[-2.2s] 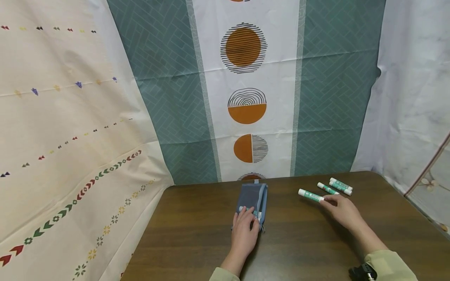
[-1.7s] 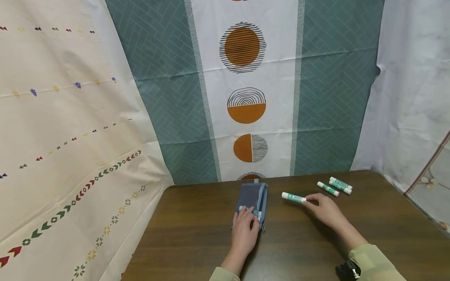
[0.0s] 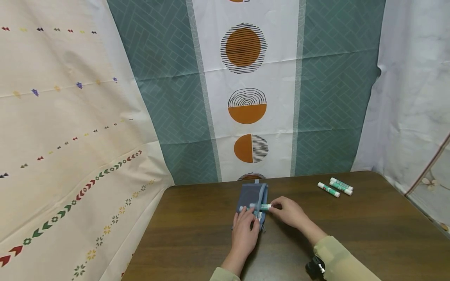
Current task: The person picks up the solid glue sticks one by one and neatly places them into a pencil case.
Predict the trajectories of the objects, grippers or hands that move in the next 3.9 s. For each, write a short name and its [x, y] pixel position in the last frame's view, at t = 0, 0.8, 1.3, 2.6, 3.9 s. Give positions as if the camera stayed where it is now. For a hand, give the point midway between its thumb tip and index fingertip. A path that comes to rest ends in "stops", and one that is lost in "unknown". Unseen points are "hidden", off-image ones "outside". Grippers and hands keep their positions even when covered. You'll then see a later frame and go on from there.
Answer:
green and white glue stick: [261, 207] [255, 206] stops
right hand: [268, 209] [262, 209] [260, 209] [260, 209] [278, 201]

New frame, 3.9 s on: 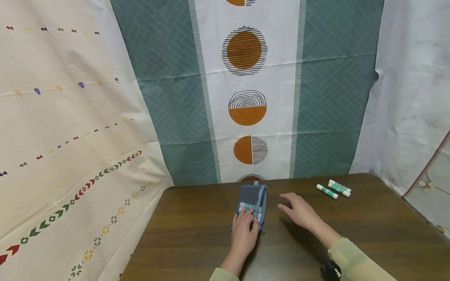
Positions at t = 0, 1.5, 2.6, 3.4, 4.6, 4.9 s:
green and white glue stick: [327, 191] [327, 191] [327, 191] [327, 191] [317, 194] [315, 196]
right hand: [277, 202] [325, 193] [336, 197] [334, 198] [324, 201] [322, 202]

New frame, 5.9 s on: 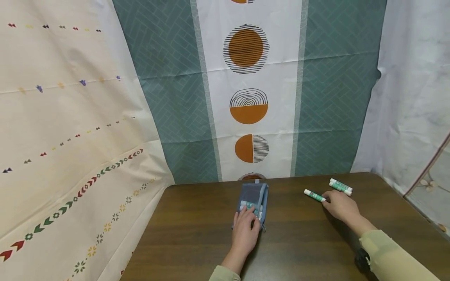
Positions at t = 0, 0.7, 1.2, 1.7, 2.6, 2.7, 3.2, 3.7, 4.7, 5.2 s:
green and white glue stick: [315, 196] [311, 195] [303, 195] [292, 199] [276, 201] [274, 201] [266, 200] [262, 200] [256, 201] [254, 201]
right hand: [322, 201] [318, 200] [309, 201] [299, 204] [281, 205] [280, 205] [272, 204] [267, 203] [261, 201] [261, 202]

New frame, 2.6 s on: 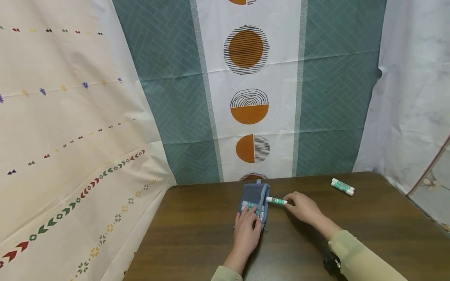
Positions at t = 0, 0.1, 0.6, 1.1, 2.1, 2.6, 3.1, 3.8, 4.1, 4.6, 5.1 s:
green and white glue stick: [277, 201] [276, 201] [268, 200] [263, 200] [258, 201] stops
right hand: [283, 205] [282, 205] [273, 204] [269, 203] [263, 201] [262, 202] [262, 202] [261, 203] [262, 202] [264, 202] [267, 206]

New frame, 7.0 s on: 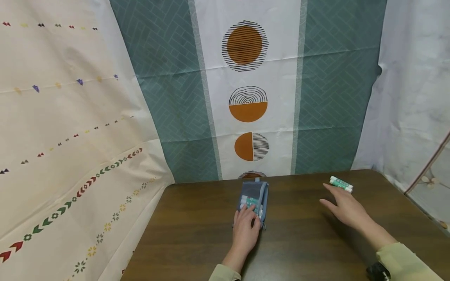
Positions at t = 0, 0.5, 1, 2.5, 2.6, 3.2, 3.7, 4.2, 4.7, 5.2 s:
right hand: [321, 194] [337, 190] [349, 190] [349, 193] [349, 193] [348, 193] [348, 193] [347, 193] [349, 193] [343, 194]

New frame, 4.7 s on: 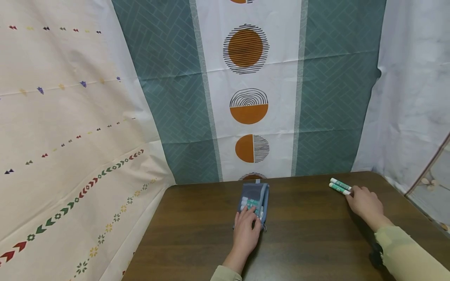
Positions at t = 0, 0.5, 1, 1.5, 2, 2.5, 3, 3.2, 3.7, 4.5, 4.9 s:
green and white glue stick: [340, 189] [334, 190] [320, 188] [308, 190] [295, 193] [285, 196] [278, 198] [275, 198] [267, 197] [259, 196] [257, 197]
right hand: [350, 195] [344, 196] [328, 195] [316, 196] [303, 199] [292, 202] [285, 203] [282, 204] [273, 202] [266, 200] [264, 199]

